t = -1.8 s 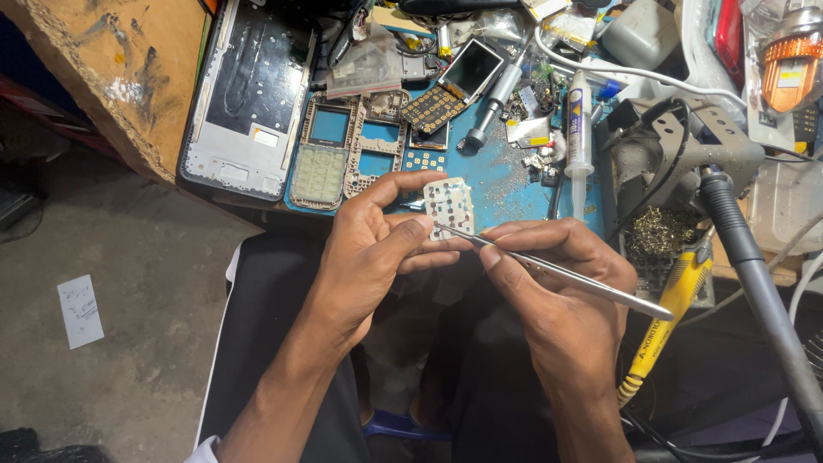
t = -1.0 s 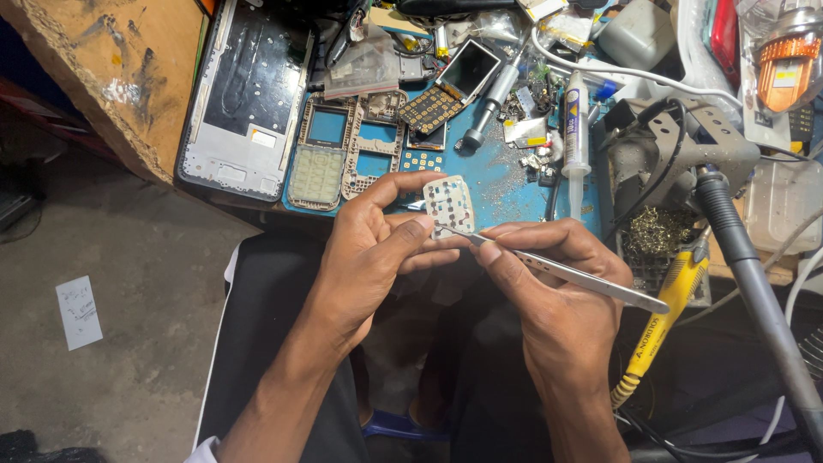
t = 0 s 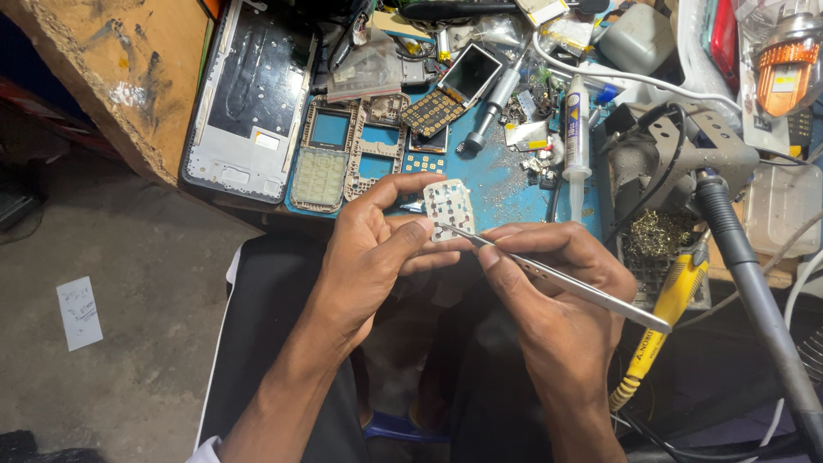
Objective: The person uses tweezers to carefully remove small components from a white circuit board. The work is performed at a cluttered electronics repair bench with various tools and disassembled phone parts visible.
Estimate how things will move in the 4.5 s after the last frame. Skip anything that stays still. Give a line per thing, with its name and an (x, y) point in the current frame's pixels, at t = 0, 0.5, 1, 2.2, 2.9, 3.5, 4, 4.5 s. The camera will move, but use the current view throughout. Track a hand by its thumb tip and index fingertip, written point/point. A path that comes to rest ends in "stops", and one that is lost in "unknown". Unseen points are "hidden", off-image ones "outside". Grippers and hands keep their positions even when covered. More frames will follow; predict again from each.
white keypad dome sheet: (449, 210) (448, 209) (449, 211) (425, 207) stops
metal tweezers: (556, 277) (551, 273) (550, 274) (563, 267) (547, 254) (546, 253) (555, 255) (552, 257)
left hand: (431, 218)/(445, 180) (431, 217)/(445, 180) (430, 219)/(446, 180) (401, 211)/(415, 183) stops
right hand: (487, 253)/(501, 247) (485, 252)/(498, 244) (486, 252)/(499, 247) (503, 237)/(516, 228) (491, 227)/(502, 216) stops

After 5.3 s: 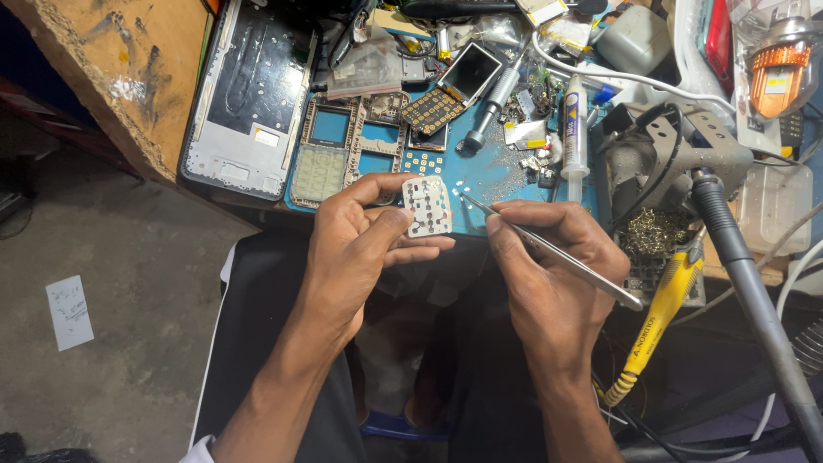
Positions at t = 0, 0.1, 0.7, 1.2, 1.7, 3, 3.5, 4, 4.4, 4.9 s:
metal tweezers: (552, 250) (552, 251) (576, 252) (561, 251) (556, 264) (504, 296) (504, 292) (506, 293) (526, 286) (536, 277)
left hand: (406, 208)/(424, 184) (406, 209)/(423, 185) (407, 208)/(424, 184) (411, 211)/(435, 198) (417, 212)/(442, 201) (416, 209)/(437, 189) (417, 209)/(438, 187) stops
right hand: (496, 222)/(503, 215) (496, 222)/(504, 216) (522, 231)/(534, 222) (520, 236)/(524, 229) (495, 238)/(512, 231) (451, 262)/(462, 257) (455, 265)/(463, 256) (456, 262)/(466, 257) (465, 256)/(478, 245) (473, 245)/(488, 236)

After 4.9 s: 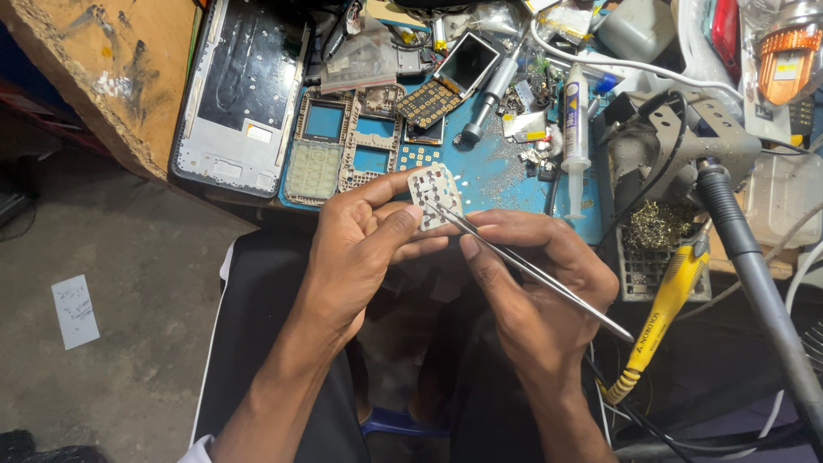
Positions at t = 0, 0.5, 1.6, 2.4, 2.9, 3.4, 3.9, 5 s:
white keypad dome sheet: (436, 197) (435, 197) (434, 200) (437, 207) (448, 217) (453, 225) stops
metal tweezers: (535, 273) (527, 275) (540, 274) (546, 259) (552, 256) (545, 246) (532, 251) (539, 250)
left hand: (418, 207)/(435, 176) (419, 205)/(434, 171) (414, 206)/(435, 176) (412, 203)/(443, 193) (434, 216)/(457, 205) (433, 211)/(458, 204) (445, 212)/(452, 218) (424, 196)/(448, 215)
right hand: (470, 241)/(485, 231) (464, 242)/(479, 234) (475, 239)/(491, 231) (490, 227)/(507, 218) (496, 223)/(508, 215) (484, 222)/(498, 213) (477, 227)/(483, 217) (479, 225)/(489, 218)

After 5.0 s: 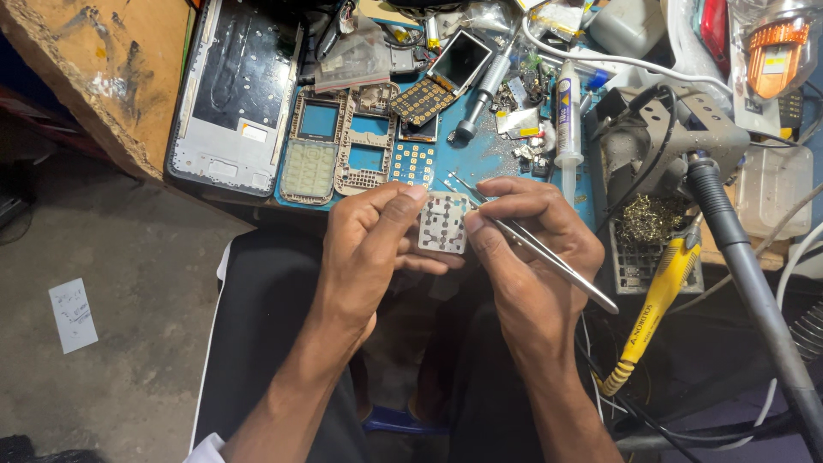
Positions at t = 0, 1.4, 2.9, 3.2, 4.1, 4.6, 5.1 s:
white keypad dome sheet: (444, 223) (450, 221) (418, 201) (416, 202) (417, 202) (416, 199) (416, 195)
metal tweezers: (532, 244) (538, 241) (566, 256) (542, 247) (535, 249) (541, 244) (565, 247)
left hand: (419, 192)/(443, 212) (451, 234)/(454, 219) (400, 195)/(413, 194) (399, 195)/(413, 196) (400, 196)/(414, 198) (401, 193)/(414, 193) (409, 193)/(411, 195)
right hand: (473, 221)/(483, 213) (480, 219)/(493, 207) (510, 220)/(526, 210) (487, 222)/(500, 210) (483, 221)/(490, 212) (489, 216)/(498, 210) (503, 228)/(524, 218)

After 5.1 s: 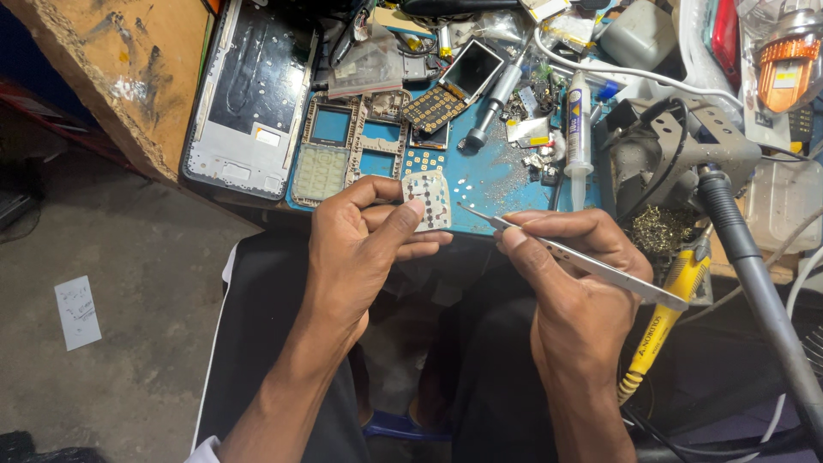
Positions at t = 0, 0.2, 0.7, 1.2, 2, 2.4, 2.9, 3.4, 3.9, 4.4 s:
metal tweezers: (574, 256) (568, 256) (559, 255) (554, 254) (553, 259) stops
left hand: (420, 200)/(421, 201) (425, 205)/(419, 198) (424, 207)/(419, 198) (432, 215)/(421, 198) stops
right hand: (513, 236)/(533, 227) (509, 239)/(526, 230) (503, 239)/(518, 232) (499, 241)/(514, 232) (490, 245)/(509, 237) stops

